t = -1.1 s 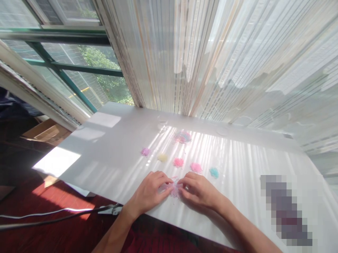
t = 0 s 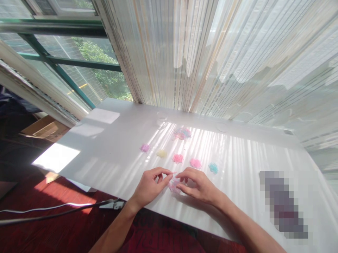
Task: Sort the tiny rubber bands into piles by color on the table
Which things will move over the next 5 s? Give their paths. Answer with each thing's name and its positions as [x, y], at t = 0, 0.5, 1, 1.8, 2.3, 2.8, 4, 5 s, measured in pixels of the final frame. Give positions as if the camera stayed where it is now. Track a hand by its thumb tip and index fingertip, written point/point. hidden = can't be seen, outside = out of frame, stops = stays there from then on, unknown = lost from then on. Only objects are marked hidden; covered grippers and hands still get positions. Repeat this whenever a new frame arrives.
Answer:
tiny coral-pink rubber band: hidden [176, 177] [177, 176] [176, 176] [178, 176] [177, 177] [173, 159] hidden
left hand: [170, 175]/[172, 177] [174, 178]/[175, 179] [173, 178]/[174, 179] [171, 178]/[174, 179] [172, 179]/[174, 179] [174, 179]/[175, 179] [169, 162]/[171, 160] [158, 178]/[161, 182]
right hand: [177, 185]/[175, 181] [180, 183]/[179, 182] [181, 179]/[179, 181] [183, 179]/[178, 179] [183, 179]/[181, 180] [185, 179]/[183, 181] [190, 172]/[186, 173] [186, 176]/[183, 178]

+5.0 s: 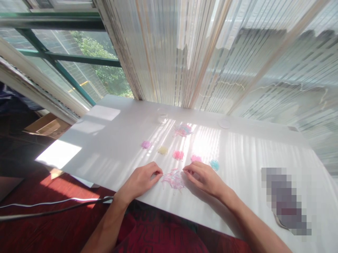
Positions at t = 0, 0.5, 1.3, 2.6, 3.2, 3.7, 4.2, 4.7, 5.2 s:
tiny pink rubber band: hidden hidden [180, 176] [201, 158] [198, 161] hidden hidden hidden hidden
tiny purple rubber band: hidden hidden hidden hidden hidden [183, 169] [183, 171] [148, 150] [149, 148]
left hand: [159, 174]/[162, 178] [171, 175]/[173, 178] [175, 179]/[177, 178] [163, 166]/[164, 167] [165, 166]/[166, 167] [179, 172]/[182, 168] [179, 172]/[182, 171] [146, 151]/[147, 151] [147, 151]/[148, 149]
right hand: [187, 172]/[184, 174] [182, 180]/[180, 176] [183, 178]/[182, 180] [205, 159]/[202, 161] [200, 161]/[200, 164] [191, 171]/[189, 172] [190, 173]/[187, 171] [189, 172]/[188, 174] [189, 173]/[188, 174]

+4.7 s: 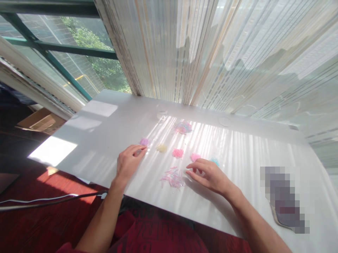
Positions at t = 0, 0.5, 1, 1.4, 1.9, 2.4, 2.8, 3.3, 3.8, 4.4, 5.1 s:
left hand: [144, 149]/[146, 149] [145, 149]/[146, 147] [147, 148]/[149, 147] [173, 184]/[175, 179] [171, 177]/[174, 178] [177, 178]/[177, 178] [172, 176]/[173, 178] [168, 177]/[168, 178] [172, 177]/[173, 177] [173, 176]/[175, 177] [173, 174]/[174, 174]
right hand: [188, 171]/[188, 173] [188, 172]/[188, 172] [188, 172]/[187, 173] [184, 180]/[182, 181] [181, 182]/[180, 180] [179, 180]/[178, 178] [182, 178]/[181, 179] [183, 176]/[182, 178] [179, 181]/[179, 178] [184, 177]/[182, 178] [185, 175]/[184, 177]

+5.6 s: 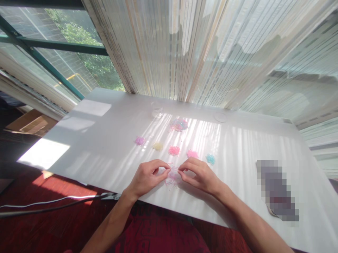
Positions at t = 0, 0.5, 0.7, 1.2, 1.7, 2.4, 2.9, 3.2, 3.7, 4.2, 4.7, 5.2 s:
tiny purple rubber band: [173, 168] [142, 142] [142, 143] hidden hidden hidden hidden hidden hidden hidden hidden hidden
left hand: [168, 169]/[169, 170] [139, 144]/[140, 143] [140, 146]/[141, 144] [147, 159]/[149, 156] [160, 178]/[163, 178] [166, 177]/[169, 178] [170, 179]/[171, 180] [168, 177]/[171, 176] [171, 171]/[173, 172] stops
right hand: [181, 171]/[180, 173] [181, 171]/[180, 173] [181, 170]/[179, 173] [182, 169]/[179, 172] [179, 176]/[178, 176] [175, 179]/[172, 172] [176, 179]/[177, 180] [178, 172]/[177, 174] stops

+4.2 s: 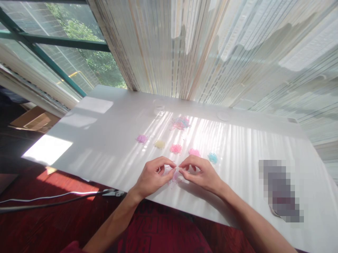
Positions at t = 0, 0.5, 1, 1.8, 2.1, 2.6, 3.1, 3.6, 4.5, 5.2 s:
tiny yellow rubber band: [177, 167] [177, 167] [177, 168] [160, 151] [157, 147] [158, 146] hidden hidden hidden hidden
left hand: [174, 169]/[175, 169] [175, 170]/[177, 170] [175, 170]/[175, 170] [158, 153]/[159, 154] [153, 148]/[154, 148] [153, 148]/[156, 146] [168, 177]/[169, 173] [168, 174]/[169, 175] [174, 174]/[176, 174] [172, 172]/[175, 171]

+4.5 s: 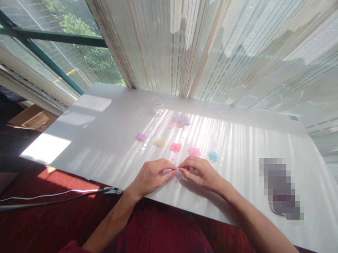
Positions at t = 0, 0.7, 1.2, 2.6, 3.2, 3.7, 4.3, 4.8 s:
tiny yellow rubber band: [177, 168] [178, 166] [156, 147] [156, 145] hidden hidden hidden hidden
left hand: [174, 172]/[176, 172] [172, 170]/[175, 170] [152, 149]/[155, 149] [152, 146]/[152, 147] [171, 171]/[173, 172] [175, 179]/[176, 177] [175, 175]/[178, 176] [175, 172]/[177, 171]
right hand: [181, 169]/[179, 172] [183, 168]/[180, 170] [183, 167]/[181, 170] [184, 166]/[181, 169] [183, 181]/[185, 178] [184, 177]/[184, 180] [182, 177]/[181, 175] [183, 173]/[181, 174]

